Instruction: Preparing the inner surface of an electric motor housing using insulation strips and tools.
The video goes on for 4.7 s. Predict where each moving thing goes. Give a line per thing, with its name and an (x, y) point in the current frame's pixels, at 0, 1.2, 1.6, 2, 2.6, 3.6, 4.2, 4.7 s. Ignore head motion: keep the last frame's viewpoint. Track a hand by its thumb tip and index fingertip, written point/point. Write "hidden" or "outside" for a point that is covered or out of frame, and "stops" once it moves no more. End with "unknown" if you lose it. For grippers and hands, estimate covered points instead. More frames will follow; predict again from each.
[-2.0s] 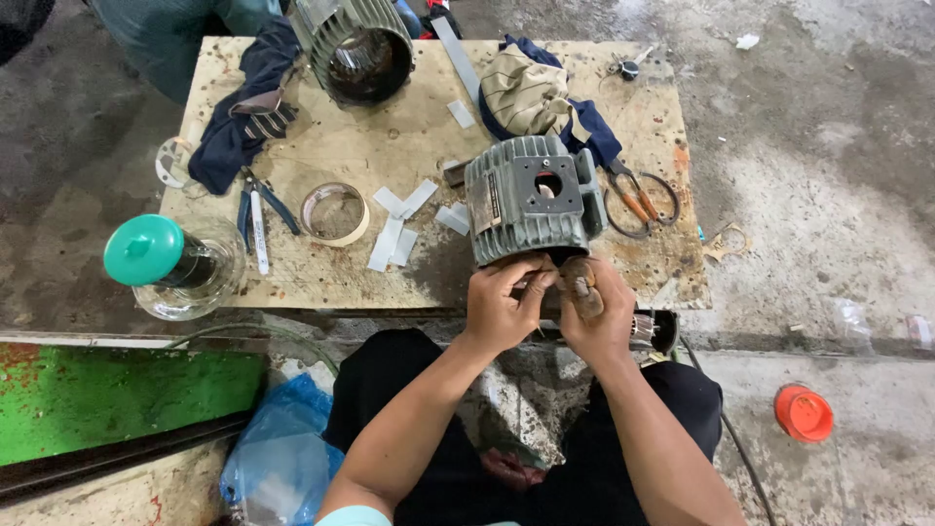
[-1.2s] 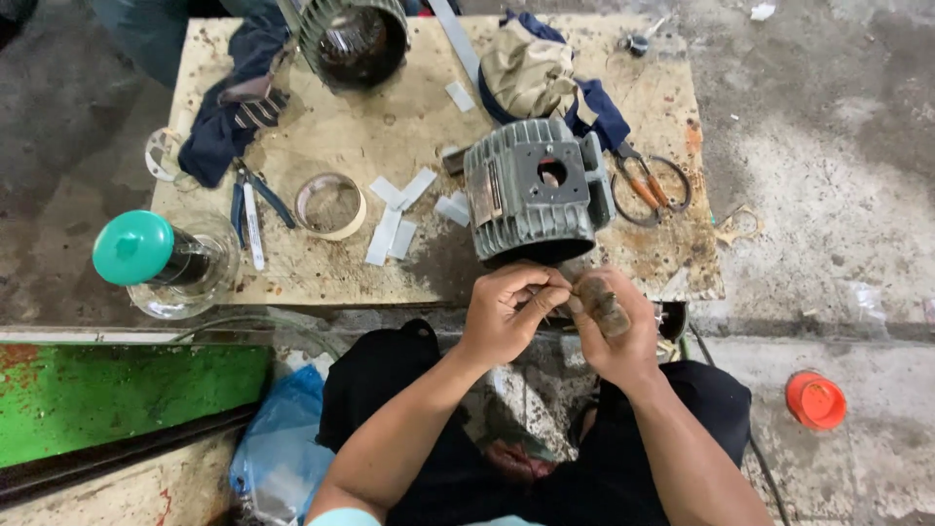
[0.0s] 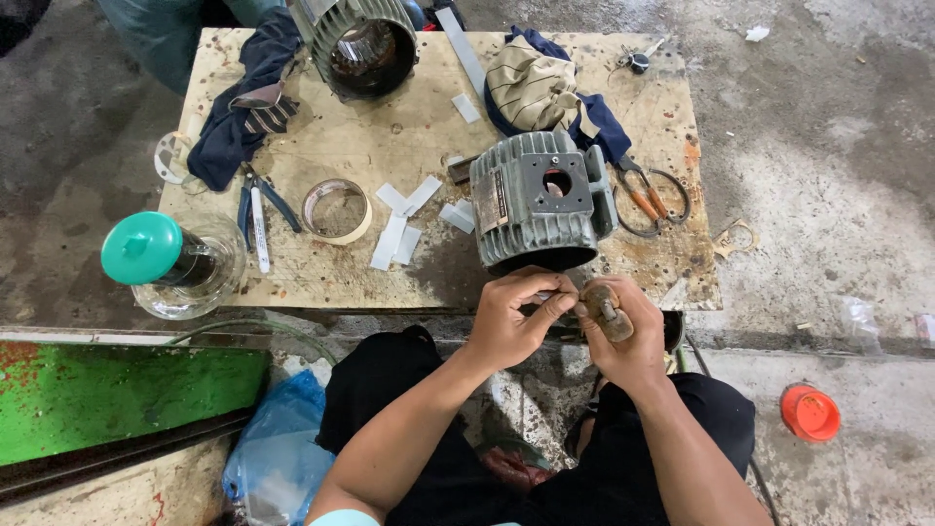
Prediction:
yellow-handled pliers: (606, 311) (586, 303) (582, 305) (587, 301) (640, 306) (626, 317) (618, 307) (611, 304)
white insulation strip: (576, 297) (559, 276) (556, 278) (556, 273) (587, 299) (585, 302) (582, 294) (580, 293)
left hand: (571, 294)/(575, 283) (551, 282)/(551, 264) (552, 283)/(549, 264) (552, 284)/(552, 261) (583, 299)/(568, 299) (566, 297)/(580, 292) (572, 297)/(583, 287) (573, 284)/(577, 279)
right hand: (584, 299)/(588, 307) (573, 320)/(560, 288) (565, 325)/(563, 278) (574, 315)/(584, 284) (590, 307)/(597, 312) (583, 312)/(594, 316) (593, 292)/(591, 290) (578, 299)/(584, 297)

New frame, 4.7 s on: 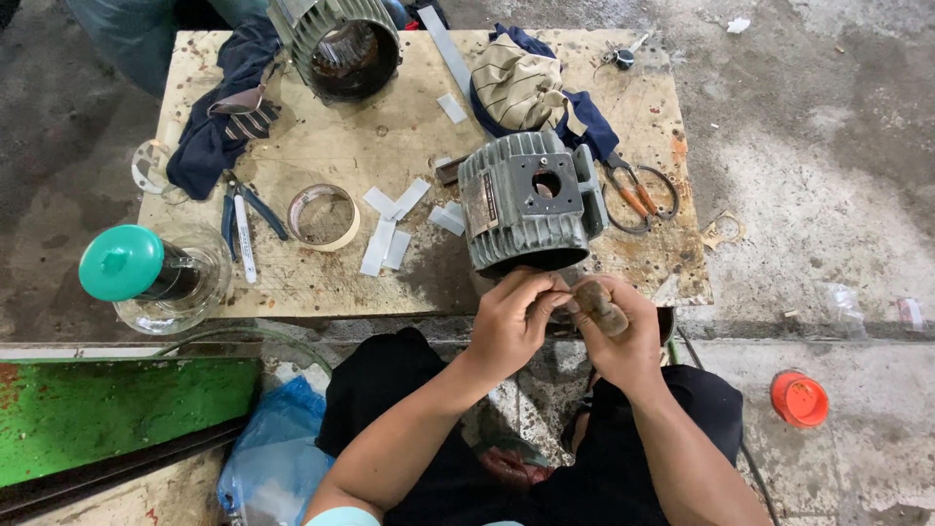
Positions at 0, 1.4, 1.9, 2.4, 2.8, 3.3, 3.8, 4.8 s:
yellow-handled pliers: (599, 307) (611, 316) (608, 314) (581, 299) (575, 300) (637, 262) (605, 224) (605, 224)
white insulation strip: (568, 295) (572, 302) (573, 296) (550, 276) (547, 275) (556, 273) (555, 281) (539, 290)
left hand: (561, 287)/(565, 282) (564, 298)/(566, 293) (561, 296)/(566, 287) (544, 279)/(547, 261) (544, 281)/(542, 260) (542, 279)/(552, 255) (535, 277)/(550, 255) (531, 294)/(532, 282)
right hand: (567, 302)/(572, 299) (574, 304)/(576, 303) (575, 298)/(577, 295) (567, 327)/(557, 302) (558, 324)/(558, 299) (618, 276)/(663, 233) (581, 281)/(572, 269) (545, 287)/(548, 280)

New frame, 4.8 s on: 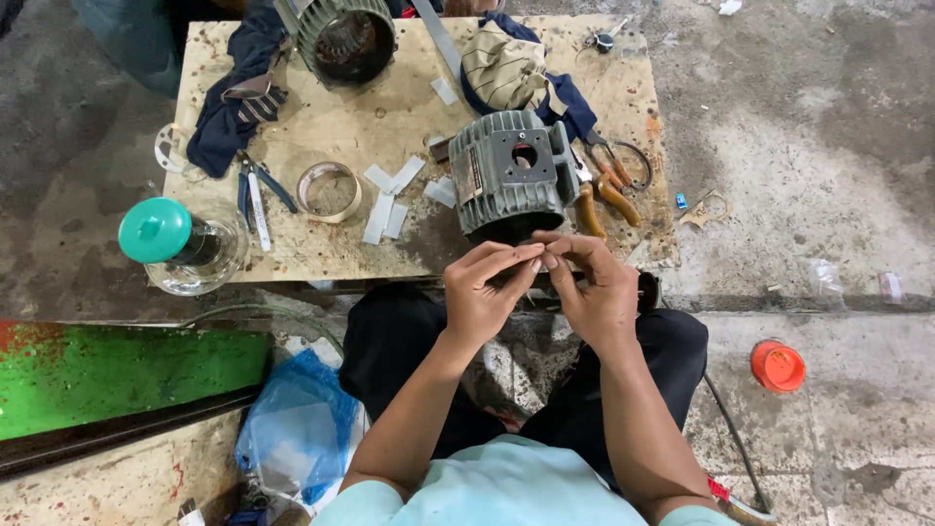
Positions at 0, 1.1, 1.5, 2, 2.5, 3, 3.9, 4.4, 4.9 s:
white insulation strip: (544, 254) (534, 271) (540, 268) (543, 265) (541, 256) (534, 264) (501, 232) (524, 244) (527, 254)
left hand: (536, 258)/(537, 247) (525, 277)/(535, 264) (530, 275)/(533, 265) (535, 267)/(525, 258) (540, 272)/(540, 260) (527, 272)/(534, 261) (496, 242)/(489, 215) (527, 252)/(521, 227) (527, 260)/(524, 243)
right hand: (548, 253)/(551, 246) (547, 270)/(542, 264) (560, 273)/(546, 260) (559, 263)/(559, 256) (548, 267)/(552, 259) (546, 265)/(531, 255) (507, 263)/(512, 233) (531, 265)/(524, 248) (533, 268)/(524, 259)

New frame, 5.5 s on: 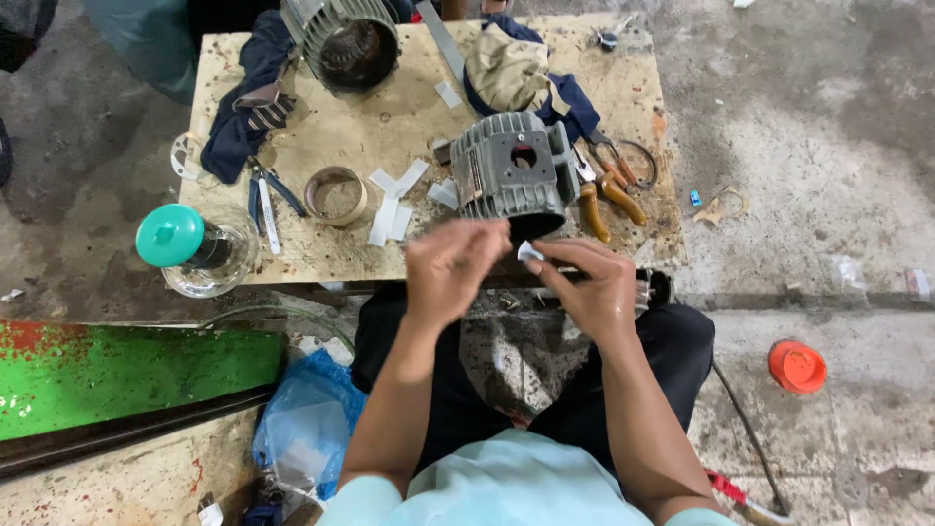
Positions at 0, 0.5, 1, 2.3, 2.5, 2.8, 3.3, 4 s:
left hand: (497, 238)/(504, 229) (538, 171)/(521, 112) (520, 182)/(488, 133) (511, 175)/(492, 130) stops
right hand: (529, 261)/(534, 247) (517, 228)/(519, 220) (513, 232)/(521, 225) (510, 232)/(514, 227) (511, 230)/(516, 225) (511, 229)/(517, 228) (512, 229)/(522, 225) (503, 237)/(517, 232)

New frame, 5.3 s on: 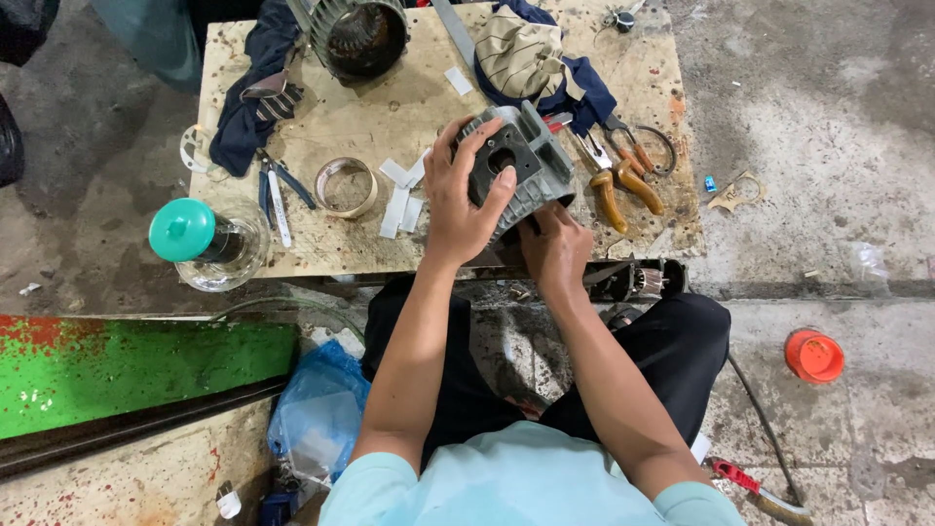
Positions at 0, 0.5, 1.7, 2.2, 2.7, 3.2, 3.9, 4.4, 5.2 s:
yellow-handled pliers: (614, 180) (614, 180) (614, 180) (614, 180) (614, 180) (614, 180) (622, 184) (643, 222) (606, 314)
white insulation strip: (418, 168) (418, 168) (418, 168) (418, 168) (418, 168) (418, 168) (418, 168) (415, 159) (561, 309)
left hand: (512, 170)/(499, 121) (479, 158)/(463, 182) (438, 81)/(393, 49) (515, 113)/(503, 132) (519, 121)/(503, 144) (489, 111)/(482, 105) (431, 175)/(412, 158) (415, 163)/(412, 161) (546, 295)/(559, 263)
right hand: (523, 219)/(530, 221) (525, 219)/(536, 217) (529, 212)/(537, 209) (535, 221)/(534, 220) (530, 216)/(535, 213) (559, 225)/(566, 223) (615, 199)/(631, 175) (639, 239)/(658, 187) (562, 296)/(566, 284)

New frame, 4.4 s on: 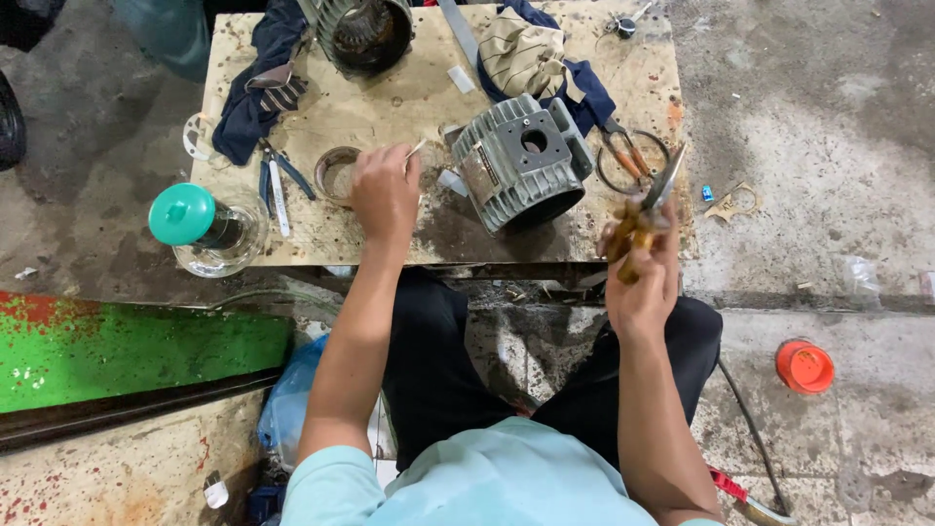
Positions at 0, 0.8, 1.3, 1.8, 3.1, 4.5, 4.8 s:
yellow-handled pliers: (640, 222) (598, 309) (604, 255) (615, 269) (617, 305) (606, 295) (606, 284)
white insulation strip: (416, 149) (551, 295) (558, 255) (571, 267) (562, 277) (560, 269) (563, 264)
left hand: (415, 156)/(412, 154) (540, 291)/(554, 261) (549, 249)/(552, 236) (556, 266)/(559, 252) (552, 283)/(561, 276) (552, 266)/(555, 263) (554, 267)/(553, 257)
right hand: (635, 240)/(656, 190) (557, 293)/(561, 280) (568, 249)/(566, 264) (574, 258)/(585, 292) (570, 279)/(575, 273) (565, 272)/(569, 274) (569, 263)/(572, 264)

